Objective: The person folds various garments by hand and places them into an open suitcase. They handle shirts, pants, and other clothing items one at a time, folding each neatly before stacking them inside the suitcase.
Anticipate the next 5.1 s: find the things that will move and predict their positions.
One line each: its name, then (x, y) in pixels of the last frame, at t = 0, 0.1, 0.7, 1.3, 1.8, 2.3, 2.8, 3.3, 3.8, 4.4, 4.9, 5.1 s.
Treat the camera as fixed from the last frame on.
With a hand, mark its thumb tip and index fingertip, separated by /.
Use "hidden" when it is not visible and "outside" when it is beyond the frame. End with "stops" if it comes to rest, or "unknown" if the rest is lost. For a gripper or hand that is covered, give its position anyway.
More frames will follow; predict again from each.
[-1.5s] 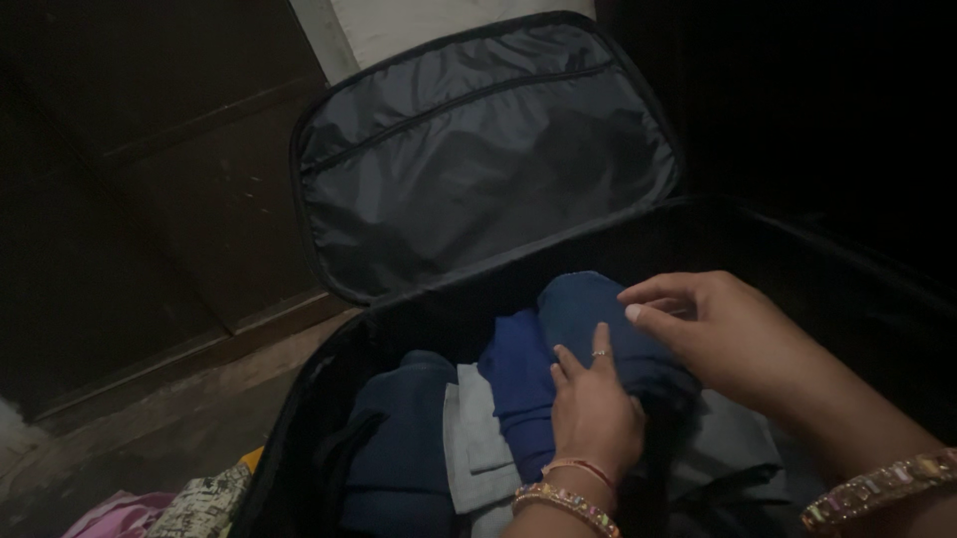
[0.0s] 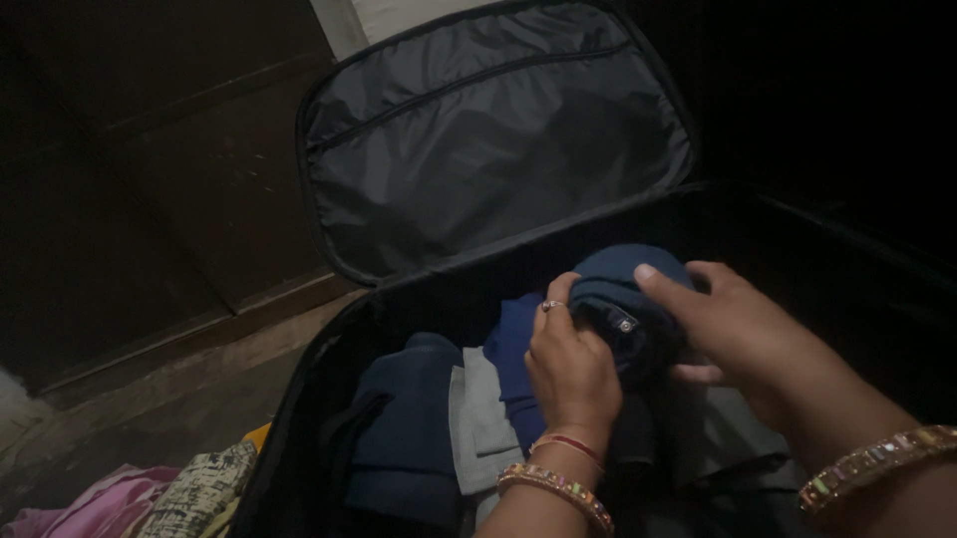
rolled dark blue jeans: (628, 299) (631, 295) (651, 283) (685, 294) (675, 267) (627, 280) (628, 286) (629, 282) (636, 294) (636, 299) (644, 310) (641, 310)
left hand: (571, 318)/(578, 276) (573, 320)/(578, 278) (580, 310)/(586, 257) (605, 296)/(616, 264) (571, 259)/(586, 283) (555, 266)/(574, 291) (572, 279)/(594, 284) (563, 278)/(594, 282) (573, 281)/(606, 284) (570, 279)/(611, 291) (578, 278)/(596, 300) (572, 275)/(589, 303)
right hand: (647, 275)/(694, 286) (654, 274)/(707, 287) (667, 253)/(695, 314) (694, 274)/(722, 329) (662, 283)/(714, 276) (627, 301)/(663, 274) (654, 240)/(699, 278) (677, 212)/(672, 249) (693, 212)/(686, 255) (639, 269)/(675, 285) (651, 279)/(685, 300) (644, 282)/(670, 294)

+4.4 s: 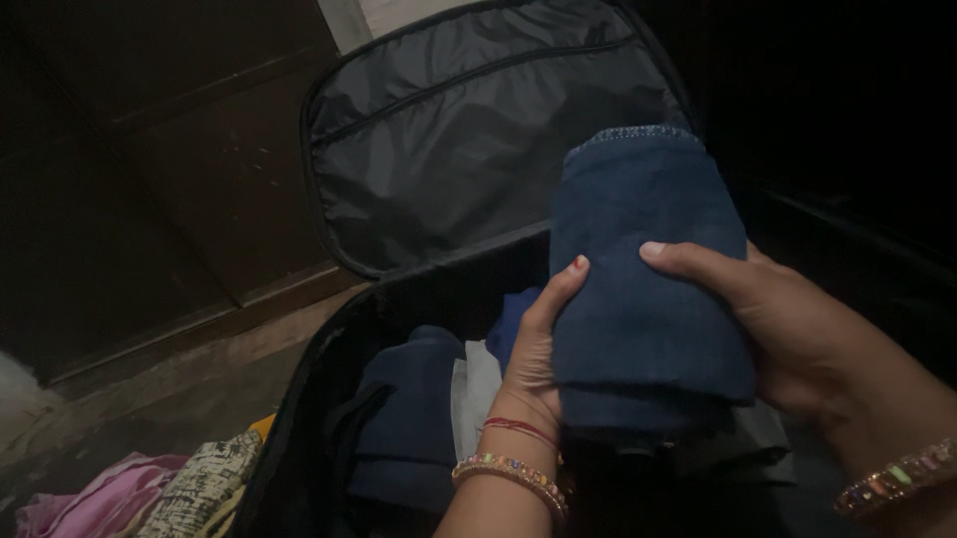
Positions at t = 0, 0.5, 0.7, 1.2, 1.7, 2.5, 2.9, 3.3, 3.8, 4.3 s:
rolled dark blue jeans: (649, 281) (653, 293) (648, 292) (653, 280) (629, 277) (493, 349) (469, 360) (480, 354) (396, 358) (255, 387)
left hand: (581, 262)/(622, 276) (589, 261)/(607, 285) (583, 258)/(600, 288) (604, 261)/(559, 306) (643, 345)/(533, 255) outside/(392, 350) outside/(371, 388) outside/(369, 405) outside/(258, 428) outside/(88, 461)
right hand: (652, 251)/(688, 270) (664, 262)/(698, 285) (657, 264)/(683, 278) (689, 241)/(685, 277) (685, 228)/(656, 262) (509, 357)/(561, 349) (494, 358)/(556, 356) (520, 341)/(586, 369) (448, 332)/(504, 369) (328, 329)/(421, 355)

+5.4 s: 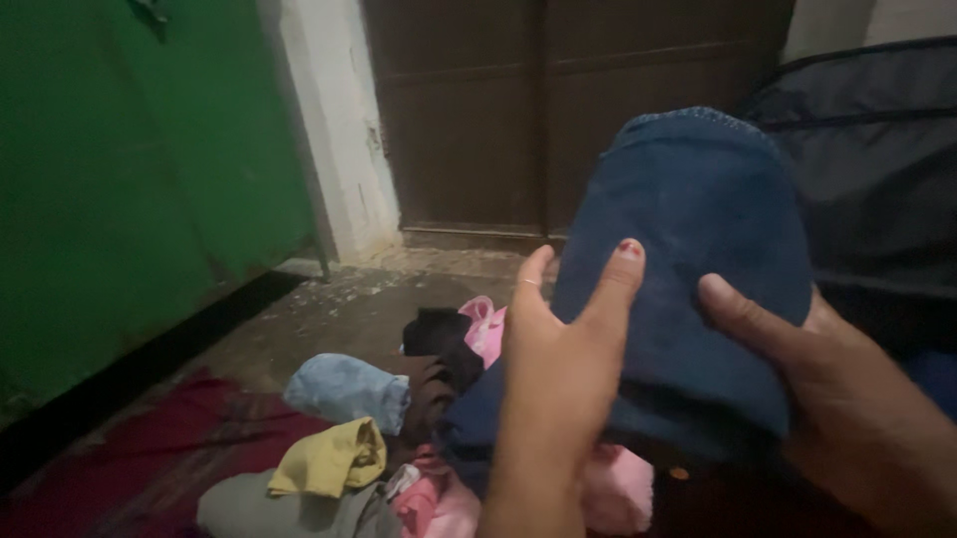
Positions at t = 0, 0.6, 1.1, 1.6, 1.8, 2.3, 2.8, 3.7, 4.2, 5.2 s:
rolled dark blue jeans: (688, 279) (519, 307) (447, 303) (431, 294) (449, 332) (467, 333) (460, 337) (450, 343) stops
left hand: (631, 244)/(545, 249) (463, 280)/(416, 297) (378, 296)/(373, 312) (398, 300)/(374, 322) (446, 335)/(380, 347) (521, 362)/(434, 315) (494, 405)/(466, 335) (473, 337)/(432, 329) (478, 345)/(462, 353) (508, 318)/(493, 282)
right hand: (702, 282)/(741, 297) (521, 318)/(587, 275) (437, 312)/(495, 270) (437, 289)/(459, 249) (463, 318)/(481, 300) (497, 327)/(510, 329) (497, 337)/(515, 319) (480, 328)/(470, 311) (471, 381)/(476, 325) (527, 327)/(537, 296)

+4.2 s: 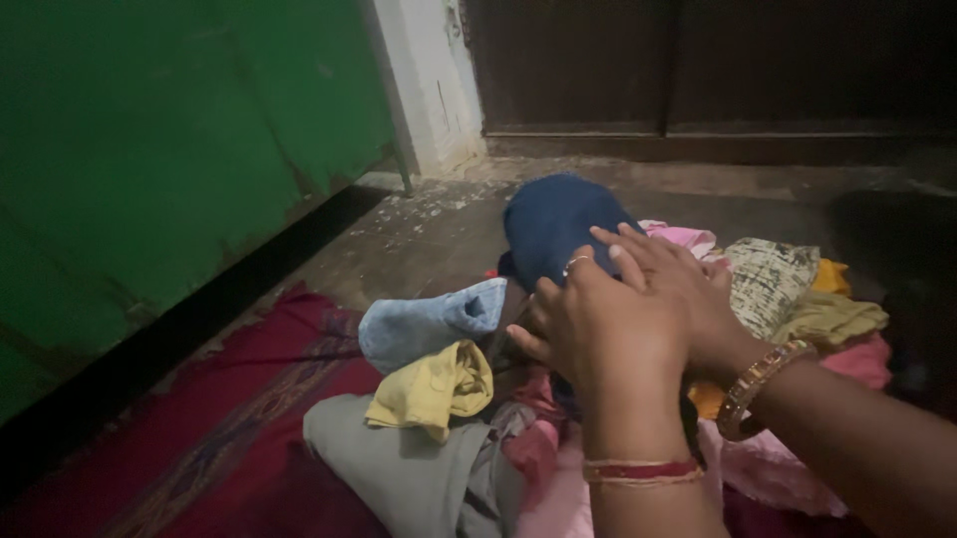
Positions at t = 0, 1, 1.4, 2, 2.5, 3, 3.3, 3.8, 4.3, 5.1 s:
left hand: (622, 257)/(591, 269) (690, 213)/(664, 162) (862, 219)/(839, 183) outside unknown
right hand: (597, 302)/(597, 235) (704, 228)/(705, 187) (829, 230)/(833, 187) outside outside outside outside outside unknown

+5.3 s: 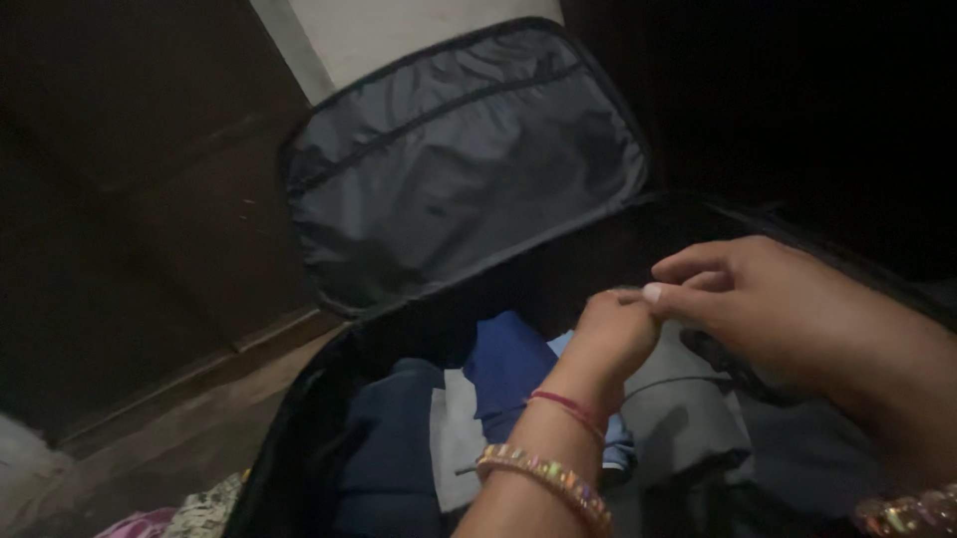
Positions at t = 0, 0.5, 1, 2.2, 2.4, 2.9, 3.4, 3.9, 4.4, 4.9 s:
rolled grey trousers: (680, 400) (680, 400) (680, 400) (727, 389) (730, 389) (715, 378) (707, 363) (691, 330) (688, 303) (631, 277)
left hand: (663, 295)/(668, 299) (688, 391)/(641, 385) (678, 378)/(633, 390) (721, 400)/(717, 421) (723, 402)/(719, 409) (743, 388)/(731, 404) (696, 381)/(698, 391) (655, 330)/(656, 332) (636, 307)/(611, 312) (595, 278)/(595, 288)
right hand: (644, 293)/(662, 284) (658, 312)/(677, 296) (642, 310)/(666, 291) (624, 311)/(648, 293) (625, 313)/(649, 297) (618, 313)/(638, 296) (628, 313)/(653, 295) (669, 271)/(725, 252) (775, 215)/(787, 306) (702, 251)/(706, 294)

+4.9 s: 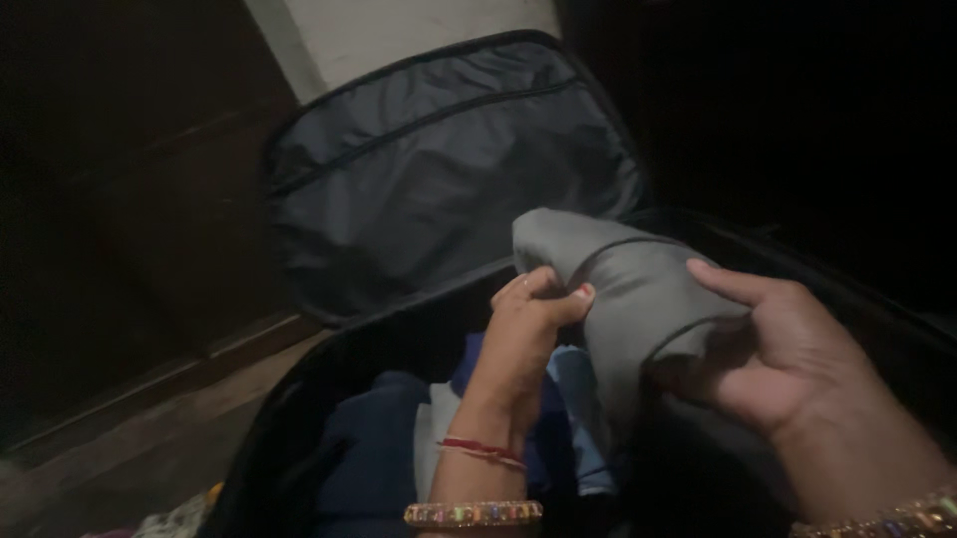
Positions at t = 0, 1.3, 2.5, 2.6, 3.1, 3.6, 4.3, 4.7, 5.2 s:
rolled grey trousers: (628, 291) (407, 374) (410, 424) (377, 434) outside outside hidden hidden hidden
left hand: (590, 291)/(589, 302) (368, 367)/(397, 331) outside/(285, 490) outside/(243, 506) outside unknown
right hand: (700, 268)/(700, 311) (493, 345)/(488, 385) (398, 416)/(498, 371) (377, 420)/(475, 368) outside outside unknown

